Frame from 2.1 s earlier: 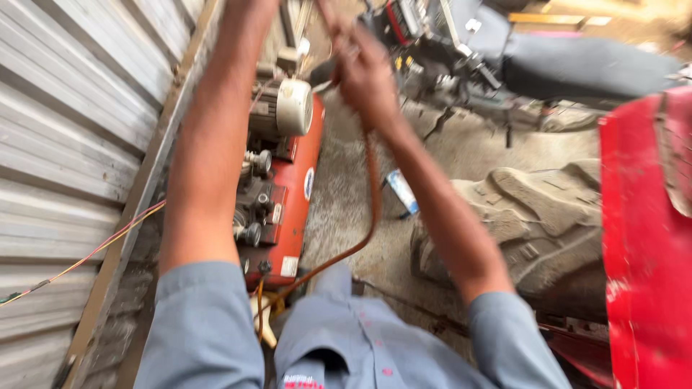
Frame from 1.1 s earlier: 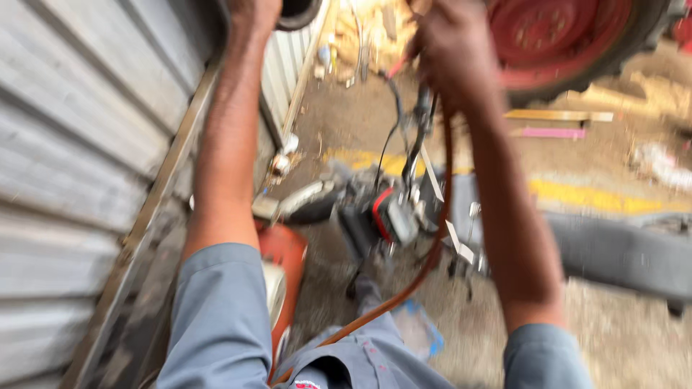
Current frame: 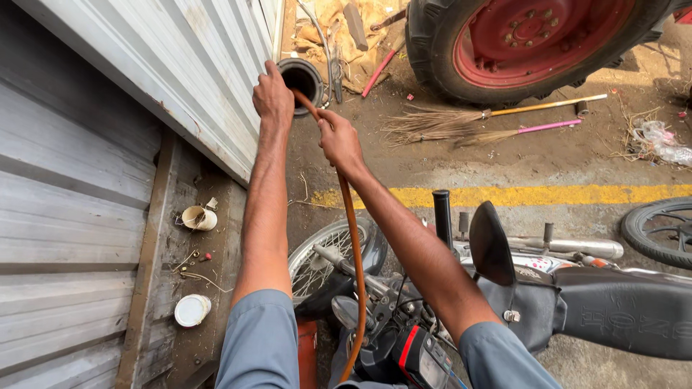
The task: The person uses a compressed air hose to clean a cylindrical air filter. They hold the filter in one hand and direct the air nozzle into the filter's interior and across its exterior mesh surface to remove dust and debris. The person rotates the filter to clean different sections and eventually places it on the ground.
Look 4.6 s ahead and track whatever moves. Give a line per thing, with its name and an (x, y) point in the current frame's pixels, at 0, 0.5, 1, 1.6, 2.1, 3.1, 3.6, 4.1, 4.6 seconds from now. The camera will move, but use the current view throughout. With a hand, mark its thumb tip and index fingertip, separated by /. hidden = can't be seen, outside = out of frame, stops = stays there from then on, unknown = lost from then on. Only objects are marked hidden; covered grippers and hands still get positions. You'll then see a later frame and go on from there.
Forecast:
cylindrical mesh air filter: (299, 84) (267, 53) (263, 26) (267, 53) (270, 45) (249, 5) (235, 39) (232, 34) (242, 49)
orange compressed air hose: (351, 221) (358, 225) (361, 214) (368, 210) (369, 205) (360, 204) (363, 208) (353, 201) (350, 183)
left hand: (279, 83)/(264, 63) (231, 61)/(213, 58) (237, 42)/(221, 39) (252, 31)/(265, 21) (239, 8)/outside (243, 1)/outside (210, 6)/outside (199, 17)/(172, 28) (224, 9)/(213, 21)
right hand: (321, 120)/(319, 109) (342, 132)/(344, 116) (347, 121)/(348, 105) (349, 110)/(349, 95) (347, 113)/(349, 100) (334, 107)/(335, 90) (330, 109)/(330, 93) (331, 104)/(333, 87) (315, 63)/(313, 43)

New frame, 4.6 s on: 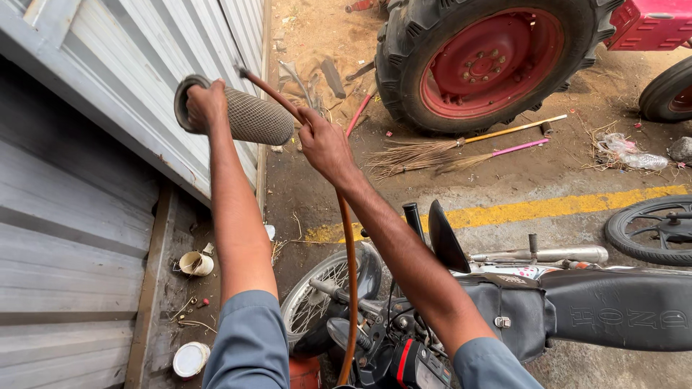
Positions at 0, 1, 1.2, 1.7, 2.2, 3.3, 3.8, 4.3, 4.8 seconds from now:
cylindrical mesh air filter: (240, 113) (215, 39) (211, 40) (228, 91) (240, 104) (235, 56) (230, 70) (234, 70) (234, 56)
orange compressed air hose: (348, 229) (344, 224) (340, 220) (346, 226) (351, 228) (358, 249) (344, 243) (334, 243) (336, 239)
left hand: (223, 82)/(213, 93) (224, 57)/(217, 43) (221, 60)/(214, 43) (217, 66)/(207, 47) (240, 85)/(235, 69) (227, 48)/(214, 36) (207, 44)/(194, 48) (198, 41)/(190, 52) (188, 35)/(183, 51)
right hand: (307, 123)/(304, 107) (309, 120)/(306, 100) (306, 118)/(303, 100) (314, 122)/(315, 107) (313, 128)/(309, 111) (308, 137)/(304, 121) (305, 143)/(302, 127) (309, 142)/(310, 128) (313, 138)/(313, 128)

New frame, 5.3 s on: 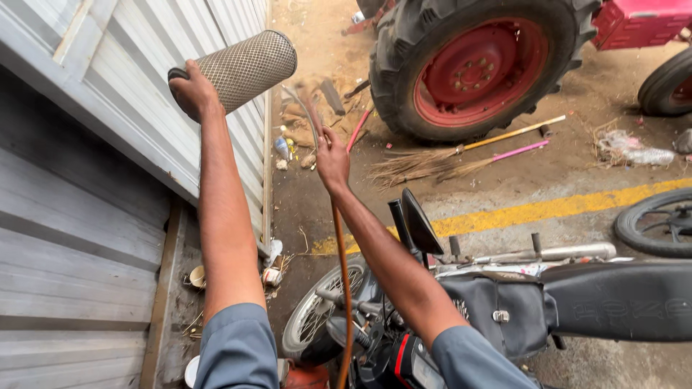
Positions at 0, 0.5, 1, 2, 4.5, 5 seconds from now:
cylindrical mesh air filter: (238, 71) (233, 59) (238, 68) (238, 145) hidden hidden
left hand: (188, 57)/(189, 73) (171, 65)/(185, 72) (185, 56)/(193, 71) (225, 100)/(218, 96) unknown
right hand: (319, 137)/(320, 127) (311, 139)/(308, 132) (309, 140)/(307, 132) (301, 146)/(299, 129) unknown

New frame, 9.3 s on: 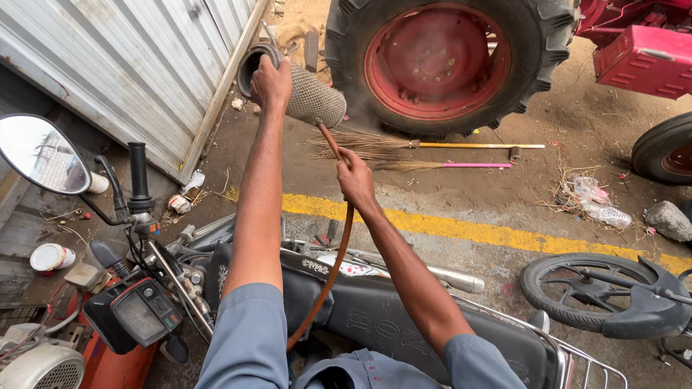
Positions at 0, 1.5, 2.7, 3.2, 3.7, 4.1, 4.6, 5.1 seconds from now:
cylindrical mesh air filter: (298, 90) (295, 61) (284, 57) (290, 57) (293, 56) (289, 72) (280, 74) (280, 101)
left hand: (286, 64)/(277, 70) (291, 58)/(288, 41) (272, 61)/(282, 52) (273, 60)/(282, 54) (277, 60)/(279, 54) (274, 71)/(280, 63) (276, 80)/(274, 59) (280, 93)/(278, 72)
right hand: (340, 161)/(341, 144) (340, 154)/(342, 139) (341, 141)/(343, 122) (343, 137)/(344, 117) (345, 145)/(343, 132) (334, 138)/(333, 120) (331, 142)/(331, 125) (336, 138)/(338, 119)

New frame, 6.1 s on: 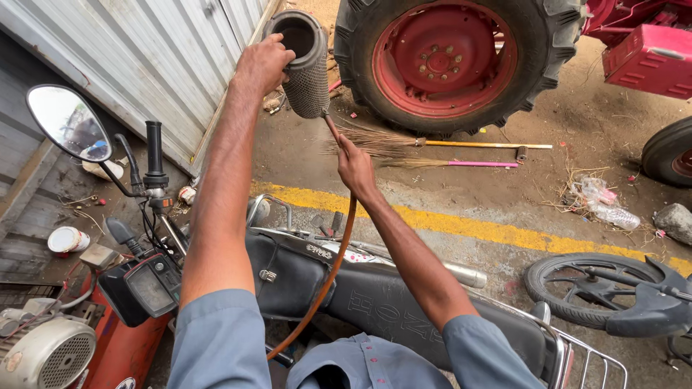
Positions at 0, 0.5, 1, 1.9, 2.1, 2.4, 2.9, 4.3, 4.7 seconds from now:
orange compressed air hose: (350, 221) (352, 226) (343, 219) (339, 224) (338, 220) (336, 225) (345, 214) (337, 212) (336, 208)
left hand: (284, 79)/(289, 56) (283, 78)/(283, 58) (281, 80)/(281, 60) (285, 86)/(281, 63) (287, 87)/(280, 65) (294, 82)/(279, 66) (291, 71)/(272, 67) (275, 62)/(261, 69) (268, 65)/(257, 74)
right hand: (341, 150)/(340, 137) (347, 153)/(349, 141) (338, 142)/(343, 123) (329, 155)/(331, 139) (329, 152)/(333, 136) (334, 157)/(339, 143) (345, 150)/(347, 136) (336, 148)/(340, 130) (338, 144)/(343, 126)

